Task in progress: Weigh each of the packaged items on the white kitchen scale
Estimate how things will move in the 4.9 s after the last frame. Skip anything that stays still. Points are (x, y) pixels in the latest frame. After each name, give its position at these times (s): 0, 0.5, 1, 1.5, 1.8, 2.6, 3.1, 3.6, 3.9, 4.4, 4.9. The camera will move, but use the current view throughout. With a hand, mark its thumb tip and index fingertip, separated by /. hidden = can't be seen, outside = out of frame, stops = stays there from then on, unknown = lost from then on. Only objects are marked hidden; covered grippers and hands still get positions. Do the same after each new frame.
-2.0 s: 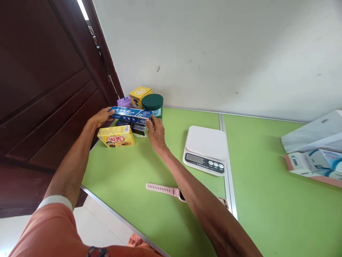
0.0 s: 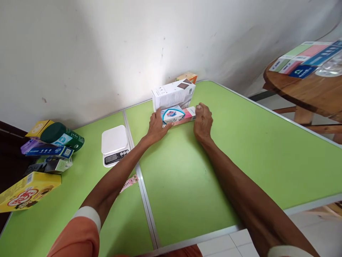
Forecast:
white and blue soap box: (173, 114) (158, 127) (115, 140) (112, 141) (112, 142) (112, 142) (112, 142) (112, 142) (112, 142) (113, 142) (106, 149)
left hand: (174, 123)/(162, 108) (156, 137)/(149, 121) (116, 148)/(111, 135) (111, 146)/(101, 133) (95, 145)/(97, 137) (95, 146)/(98, 138) (97, 146)/(98, 138) (99, 147)/(100, 139) (103, 146)/(100, 138) (116, 147)/(105, 135) (112, 157)/(100, 144)
right hand: (199, 105)/(194, 105) (166, 123)/(163, 118) (119, 137)/(120, 131) (118, 138)/(120, 131) (126, 133)/(129, 129) (125, 134)/(125, 136) (125, 134)/(125, 136) (125, 134)/(125, 137) (125, 134)/(125, 137) (121, 139)/(121, 134) (113, 153)/(110, 143)

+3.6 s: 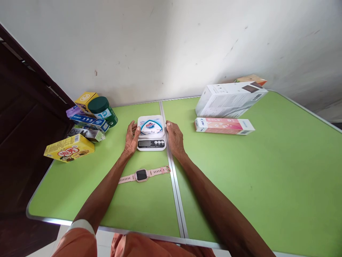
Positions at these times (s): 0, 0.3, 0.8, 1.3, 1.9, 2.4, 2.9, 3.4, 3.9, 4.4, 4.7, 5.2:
white and blue soap box: (151, 126) (151, 126) (151, 127) (147, 132) (78, 183) (77, 164) (78, 158) stops
long pink toothpaste box: (224, 126) (224, 126) (224, 126) (224, 126) (224, 126) (224, 126) (224, 126) (224, 126) (215, 128) (155, 122) (151, 125) (151, 126)
left hand: (138, 127)/(135, 121) (141, 128)/(135, 120) (152, 133)/(141, 119) (150, 141)/(138, 125) (84, 188)/(74, 177) (79, 170)/(70, 159) (80, 166)/(62, 154) (182, 143)/(178, 121) (199, 133)/(200, 122) (140, 128)/(139, 116) (139, 131)/(135, 119) (125, 126)/(128, 122)
right hand: (169, 122)/(163, 126) (169, 122)/(163, 126) (163, 126)/(159, 122) (157, 137)/(152, 127) (84, 188)/(87, 177) (85, 184)/(86, 173) (99, 179)/(99, 168) (268, 125)/(271, 116) (251, 126)/(242, 127) (176, 124)/(175, 117) (168, 126)/(169, 120) (181, 123)/(174, 124)

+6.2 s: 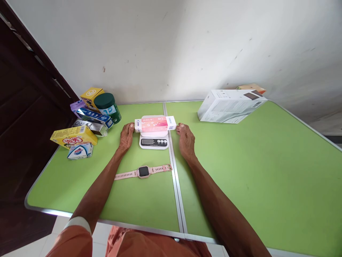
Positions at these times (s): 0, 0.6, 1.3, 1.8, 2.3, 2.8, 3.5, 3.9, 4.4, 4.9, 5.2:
long pink toothpaste box: (155, 124) (155, 124) (155, 124) (155, 124) (157, 125) (133, 133) (87, 167) (82, 169) stops
large white box: (230, 106) (230, 106) (230, 106) (230, 106) (230, 106) (230, 106) (230, 106) (230, 106) (230, 106) (224, 107) (225, 114)
left hand: (132, 124)/(137, 125) (132, 124)/(136, 127) (131, 125)/(136, 129) (137, 126)/(135, 121) (145, 130)/(136, 121) (116, 146)/(106, 134) (71, 182)/(63, 173) (92, 166)/(75, 154) (203, 136)/(194, 118) unknown
right hand: (183, 124)/(175, 129) (182, 125)/(175, 130) (181, 125)/(175, 130) (177, 126)/(175, 121) (172, 127)/(171, 120) (150, 132)/(148, 123) (92, 173)/(95, 159) (130, 164)/(127, 153) (263, 125)/(260, 126) (269, 98)/(242, 103) (266, 109)/(237, 114)

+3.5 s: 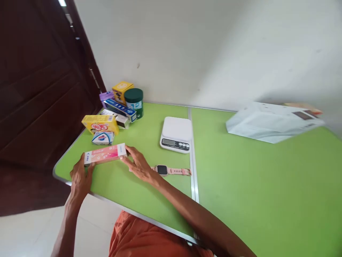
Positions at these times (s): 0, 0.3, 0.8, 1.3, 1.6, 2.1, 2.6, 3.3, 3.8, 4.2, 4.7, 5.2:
large white box: (270, 123) (270, 123) (270, 123) (265, 122) (265, 129) (216, 111) (186, 118) (182, 118) stops
left hand: (93, 163)/(86, 154) (118, 153)/(104, 138) (235, 148)/(226, 127) unknown
right hand: (117, 159)/(117, 148) (156, 159)/(151, 148) (315, 150)/(309, 151) (329, 121)/(286, 122) (322, 133)/(278, 132) (267, 112)/(229, 112) (220, 115)/(197, 119) (221, 123)/(202, 120) (223, 124)/(202, 122) (221, 124)/(201, 122) stops

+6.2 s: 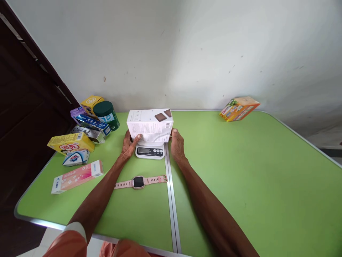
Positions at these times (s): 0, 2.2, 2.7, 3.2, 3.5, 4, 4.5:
large white box: (150, 126) (90, 176) (84, 174) (75, 173) stops
small orange box: (239, 109) (239, 109) (239, 109) (239, 109) (239, 109) (240, 104) (227, 111)
left hand: (140, 134)/(137, 128) (84, 194)/(78, 197) (82, 192)/(68, 188) (144, 181)/(126, 158) (240, 178)/(239, 149) (237, 123)/(217, 107) (230, 121)/(219, 110)
right hand: (175, 128)/(164, 129) (108, 168)/(109, 177) (105, 158)/(102, 169) (180, 147)/(175, 137) (238, 132)/(259, 130) (263, 100)/(247, 102) (257, 101)/(235, 116)

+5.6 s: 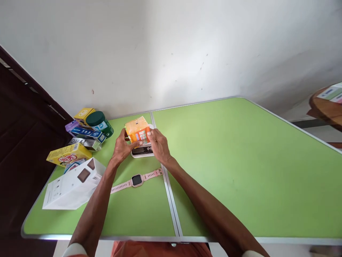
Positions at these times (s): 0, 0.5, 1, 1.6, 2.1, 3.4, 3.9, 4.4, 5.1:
small orange box: (138, 131) (138, 134) (140, 135) (140, 135) (140, 135) (140, 135) (140, 135) (143, 135) (134, 120)
left hand: (144, 141)/(133, 133) (143, 141)/(133, 133) (125, 139)/(124, 131) (123, 139)/(125, 136) (123, 140)/(126, 137) unknown
right hand: (149, 132)/(144, 136) (146, 133)/(142, 133) (163, 131)/(156, 130) (163, 132)/(156, 137) (163, 132)/(157, 140) (161, 133)/(157, 140) (160, 133)/(155, 137) (140, 131)/(141, 122) (129, 126)/(135, 115)

